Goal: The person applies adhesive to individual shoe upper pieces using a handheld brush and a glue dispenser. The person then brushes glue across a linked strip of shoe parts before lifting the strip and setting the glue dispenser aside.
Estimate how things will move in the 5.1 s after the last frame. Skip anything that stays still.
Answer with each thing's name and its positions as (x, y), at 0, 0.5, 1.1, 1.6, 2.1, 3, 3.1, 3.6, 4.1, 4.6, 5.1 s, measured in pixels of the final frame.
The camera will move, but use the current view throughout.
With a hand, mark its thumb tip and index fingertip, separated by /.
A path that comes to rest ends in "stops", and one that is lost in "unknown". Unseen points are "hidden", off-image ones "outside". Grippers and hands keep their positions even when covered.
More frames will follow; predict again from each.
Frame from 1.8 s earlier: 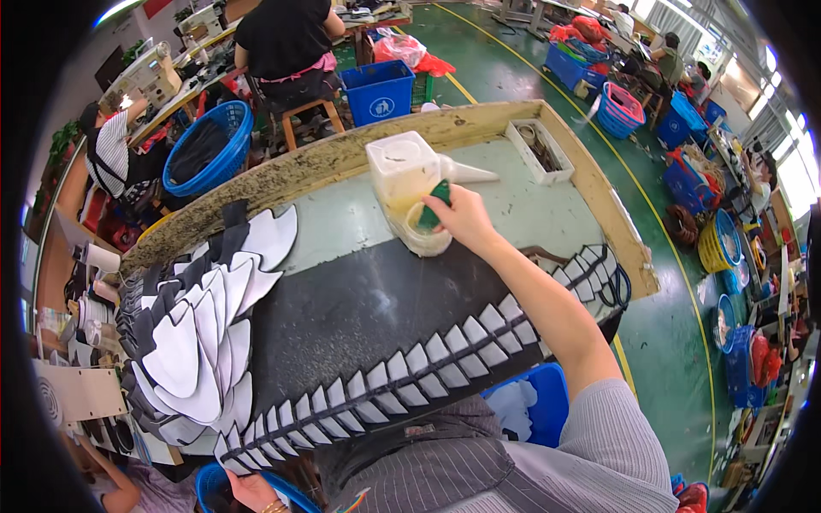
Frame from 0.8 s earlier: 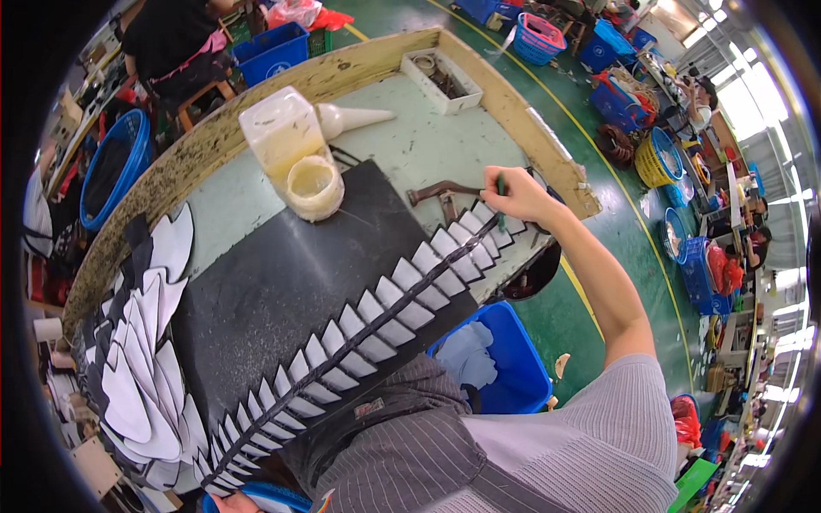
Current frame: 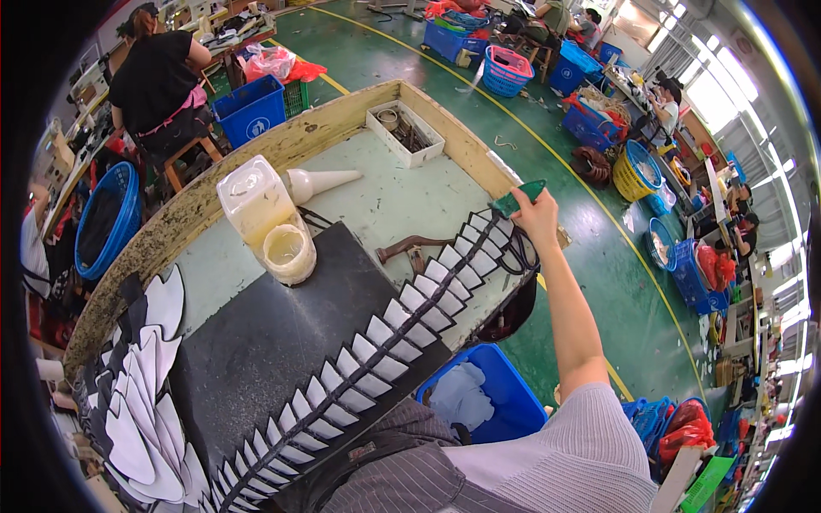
green glue brush: (517, 199) (506, 197) (514, 205) (528, 194) (520, 219) (546, 268) (545, 265) (541, 256) (572, 250) (511, 244) (406, 316)
linked strip of grey and black shoe parts: (358, 366) (362, 362) (368, 356) (367, 354) (367, 359) (367, 349) (366, 346) (367, 344) (355, 341) (339, 364) (355, 363)
right hand: (510, 190)/(515, 195) (500, 190)/(509, 190) (511, 195)/(519, 200) (516, 201)/(522, 191) (520, 241)/(514, 216) (520, 275)/(530, 269) (519, 272)/(530, 242) (520, 272)/(540, 255) (559, 247)/(567, 237) (528, 247)/(534, 251) (398, 325)/(402, 318)

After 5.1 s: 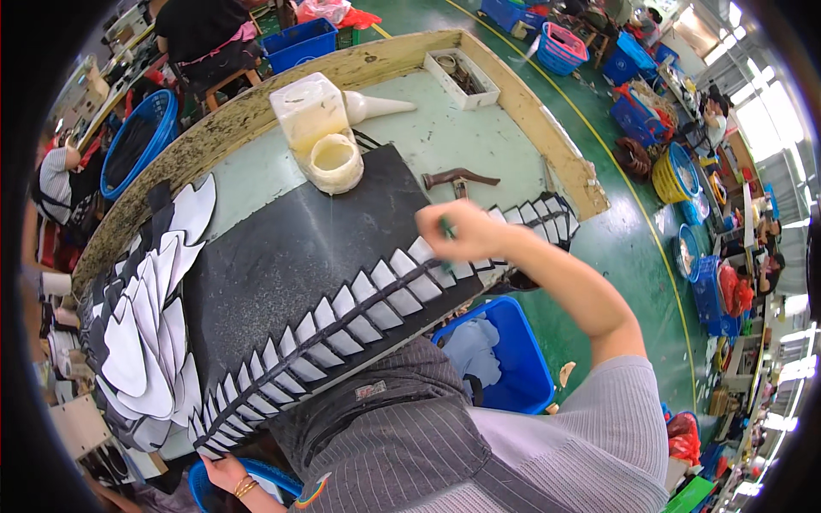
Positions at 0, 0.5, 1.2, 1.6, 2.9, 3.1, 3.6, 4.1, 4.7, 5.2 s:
green glue brush: (446, 239) (281, 339) (186, 414) (194, 421) (328, 171) stops
linked strip of grey and black shoe parts: (372, 303) (355, 316) (308, 354) (298, 362) (353, 310) (334, 308) (289, 329) (219, 472) outside (293, 480)
left hand: (206, 453)/(196, 445) (203, 448)/(199, 433) (209, 444)/(202, 432) (215, 443)/(209, 435) (217, 467)/(215, 456) (226, 450)/(231, 452) (216, 436)/(211, 433) outside outside outside
right hand: (434, 250)/(440, 244) (281, 365)/(279, 344) (192, 431)/(190, 413) (197, 425)/(199, 418) (557, 231)/(550, 232) (573, 210)/(564, 211) (550, 173)/(556, 168) (511, 59)/(501, 48) (230, 461)/(229, 456) (261, 417)/(259, 416)

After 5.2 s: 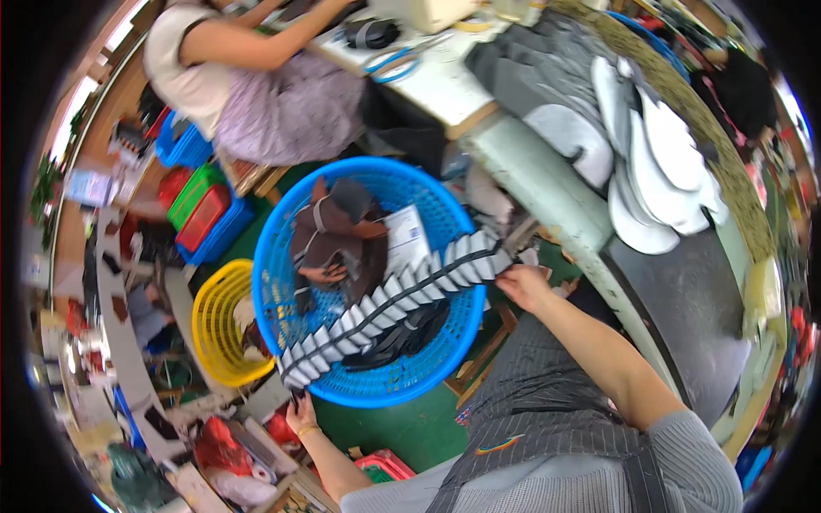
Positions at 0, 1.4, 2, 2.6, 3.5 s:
white cone-shaped dispenser cap: hidden (780, 354) (762, 320) (734, 322) (734, 322)
left hand: (287, 402)/(292, 393) (761, 287)/(767, 264) (752, 299)/(759, 286) (752, 296)/(761, 279) (694, 290)/(704, 257)
right hand: (504, 269)/(501, 265) (776, 350)/(782, 350) (747, 322)/(762, 311) (743, 335)/(744, 333) (668, 390)/(682, 355)

